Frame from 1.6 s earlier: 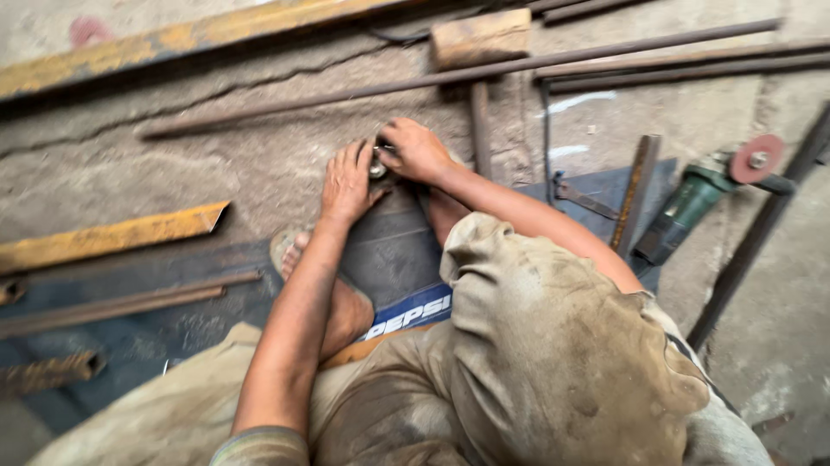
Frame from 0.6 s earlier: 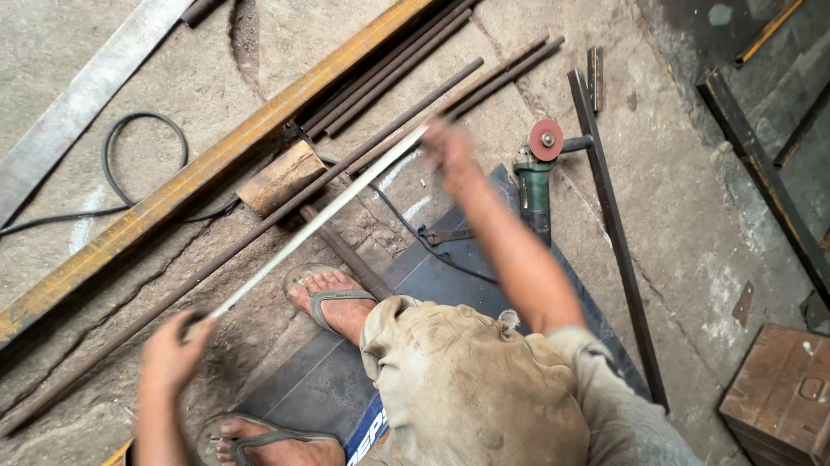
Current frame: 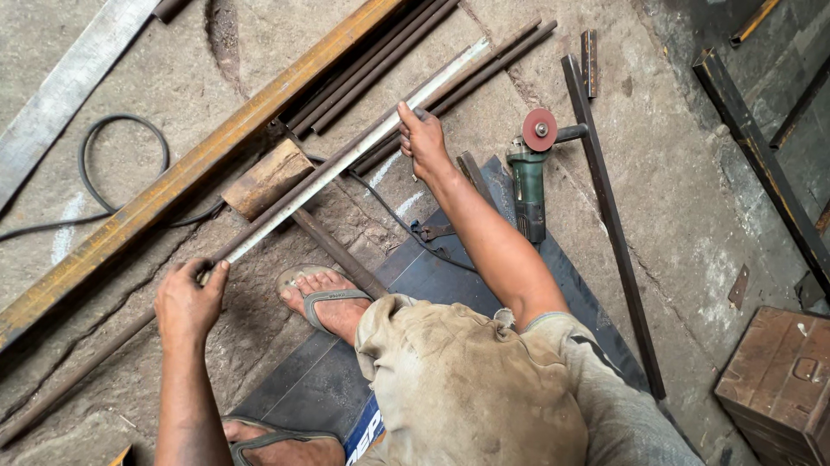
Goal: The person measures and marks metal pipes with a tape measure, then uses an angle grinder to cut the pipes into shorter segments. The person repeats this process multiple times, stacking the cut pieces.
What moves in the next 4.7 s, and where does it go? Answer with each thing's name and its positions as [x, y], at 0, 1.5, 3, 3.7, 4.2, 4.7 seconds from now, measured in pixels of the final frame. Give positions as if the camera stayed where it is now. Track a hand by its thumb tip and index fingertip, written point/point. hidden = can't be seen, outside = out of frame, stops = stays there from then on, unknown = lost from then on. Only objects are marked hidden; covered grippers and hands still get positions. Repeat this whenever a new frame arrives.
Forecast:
tape measure: [205, 274] [224, 262] [222, 257] [226, 256] [225, 256] [259, 237]
small white chalk piece: hidden hidden [313, 192] [307, 192] [343, 219] [364, 200]
left hand: [226, 265]/[208, 263] [241, 253]/[230, 257] [240, 251]/[227, 255] [241, 249]/[228, 255] [241, 249]/[228, 254] [275, 232]/[264, 232]
right hand: [400, 104]/[404, 118] [384, 151]/[386, 134] [315, 194]/[316, 191] [308, 193]/[309, 187] [345, 219]/[343, 214] [371, 196]/[369, 194]

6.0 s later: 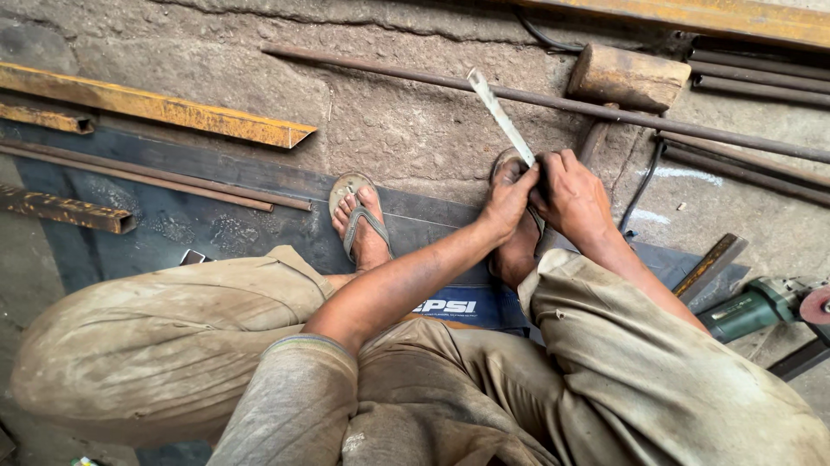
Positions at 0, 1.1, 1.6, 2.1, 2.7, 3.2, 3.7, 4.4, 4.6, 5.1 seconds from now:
tape measure: [542, 175] [609, 160] [660, 159] [664, 151] [658, 151] [626, 151] [654, 148] [656, 157] stops
left hand: [536, 166]/[539, 167] [334, 71]/[341, 78] [310, 79]/[320, 82] [504, 125]/[498, 141] [590, 127]/[590, 139] [601, 131]/[597, 145] [594, 141]/[604, 148] [592, 151]/[600, 157] [592, 151]/[599, 155] [599, 147]/[600, 154]
right hand: [532, 195]/[541, 161] [597, 172]/[597, 143] [662, 167]/[655, 138] [661, 154]/[657, 131] [654, 157]/[656, 139] [593, 102]/[598, 78] [534, 103]/[531, 93] stops

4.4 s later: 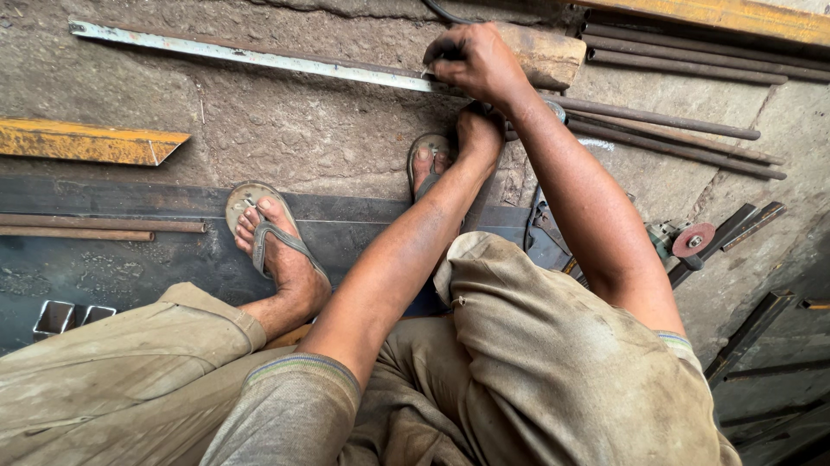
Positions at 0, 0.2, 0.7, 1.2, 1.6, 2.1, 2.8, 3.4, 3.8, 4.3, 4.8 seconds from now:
tape measure: [552, 114] [552, 113] [553, 114] [537, 112] [509, 136] [417, 162] [392, 111] [373, 109] stops
long round metal pipe: [415, 74] [415, 74] [415, 74] [415, 74] [415, 74] [415, 74] [476, 84] [444, 59] [452, 63] [466, 62] [473, 67]
green angle grinder: [661, 243] [661, 243] [661, 243] [661, 243] [661, 243] [661, 243] [661, 243] [661, 243] [633, 243] [640, 243] [674, 202]
left hand: [496, 113]/[504, 119] [496, 112]/[503, 117] [502, 108]/[503, 115] [504, 90]/[502, 107] [487, 124]/[486, 128] [389, 141]/[381, 139] [333, 63]/[309, 23] [381, 64]/[347, 46] [368, 58]/[337, 40] [362, 69]/[344, 25] [456, 123]/[472, 51]
right hand: [433, 69]/[429, 57] [433, 71]/[427, 60] [434, 64]/[430, 57] [569, 115]/[571, 99] [526, 158]/[534, 125] [437, 187]/[443, 161] [407, 128]/[401, 116] [489, 180]/[498, 167] [610, 254]/[624, 266] [607, 236]/[617, 239] [570, 196]/[584, 182]

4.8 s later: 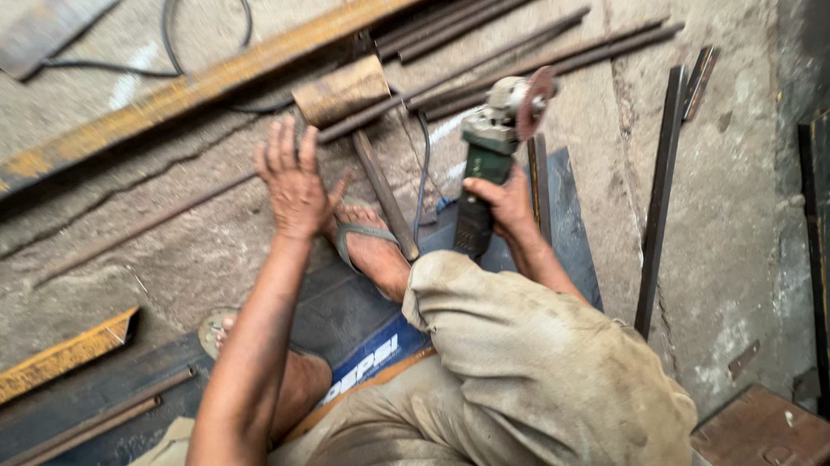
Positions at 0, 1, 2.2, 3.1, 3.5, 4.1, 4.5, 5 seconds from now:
green angle grinder: [490, 162] [496, 157] [443, 156] [438, 153] [436, 152] stops
left hand: [348, 179]/[309, 129] [445, 255]/[433, 203] [300, 165]/[274, 168] [303, 160]/[277, 167] [303, 161]/[278, 165] [304, 162]/[280, 167] [307, 159]/[282, 163] [298, 159]/[279, 164]
right hand: [469, 182]/[479, 163] [490, 154]/[477, 143] [450, 169]/[466, 141] [446, 166]/[464, 137] [446, 167]/[463, 137] [445, 160]/[463, 132] stops

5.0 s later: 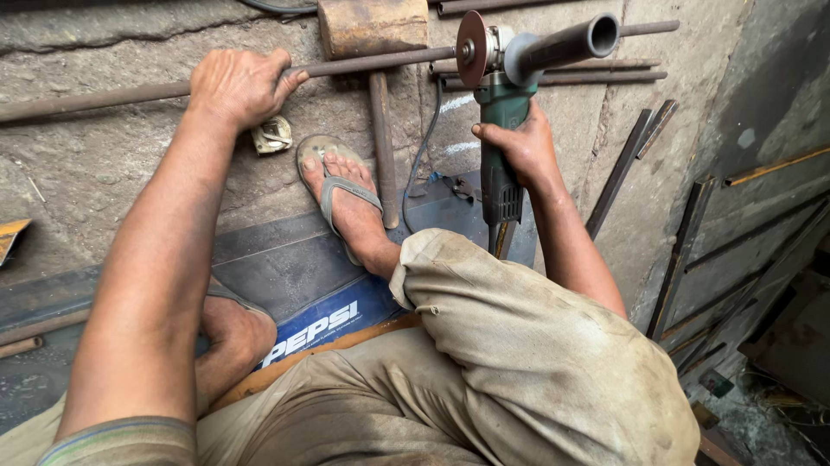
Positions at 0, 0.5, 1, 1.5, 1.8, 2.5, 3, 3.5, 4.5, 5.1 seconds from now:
long round metal pipe: [337, 67] [338, 64] [342, 61] [346, 64] [346, 64] [349, 65] [348, 62] [346, 64] [235, 79] [283, 76]
green angle grinder: [502, 114] [503, 108] [499, 116] [506, 134] [507, 110] [506, 106] [502, 123] [502, 136] [501, 135] [518, 158]
left hand: [304, 75]/[273, 72] [309, 72]/[278, 72] [303, 67]/[279, 67] [308, 74]/[278, 70] [315, 80]/[276, 77] [317, 80]/[279, 76] [313, 73]/[281, 72] [311, 61]/[290, 62] [313, 66]/[290, 60] [262, 92]/[226, 77]
right hand: [478, 126]/[499, 96] [477, 121]/[499, 94] [475, 132]/[496, 104] [484, 147]/[504, 119] [484, 126]/[506, 97] [481, 124]/[503, 96] [478, 141]/[500, 111] [479, 149]/[500, 123] [478, 148]/[498, 122] [498, 168]/[516, 145]

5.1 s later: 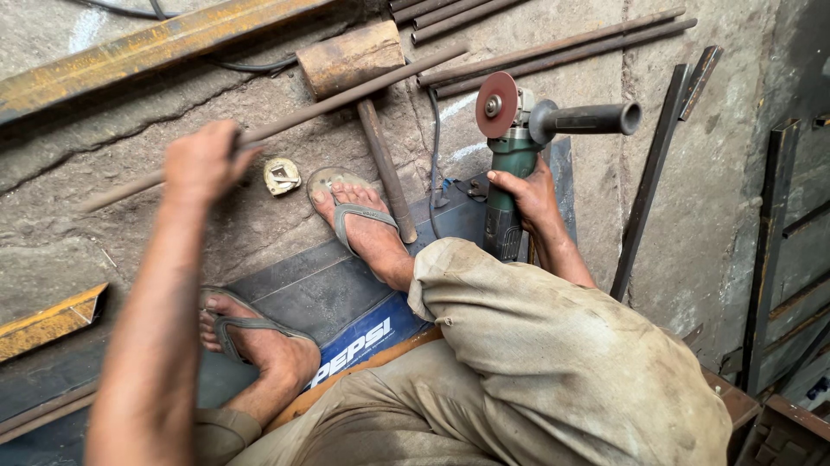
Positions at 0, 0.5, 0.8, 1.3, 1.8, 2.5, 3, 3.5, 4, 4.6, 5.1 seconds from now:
long round metal pipe: [279, 126] [336, 104] [335, 115] [344, 109] [336, 108] [316, 115] [333, 107] stops
green angle grinder: [512, 162] [505, 137] [504, 141] [494, 136] [490, 133] [499, 128] [489, 128] [488, 126] [487, 126] [492, 154] [491, 126]
left hand: [263, 143]/[232, 136] [320, 127]/[294, 120] [313, 130]/[290, 126] [328, 127]/[306, 119] [326, 126]/[305, 117] [343, 117]/[325, 109] [328, 125]/[301, 117] [332, 123]/[304, 120] [334, 124]/[305, 121] [333, 119]/[308, 119] [331, 115]/[304, 121]
right hand: [492, 175]/[509, 149] [482, 156]/[502, 127] [480, 156]/[499, 129] [471, 154]/[491, 124] [467, 151]/[486, 121] [479, 150]/[493, 118] [468, 148]/[486, 115] [468, 147]/[486, 116] [467, 147]/[486, 116] [470, 168]/[488, 135] [469, 146]/[487, 112]

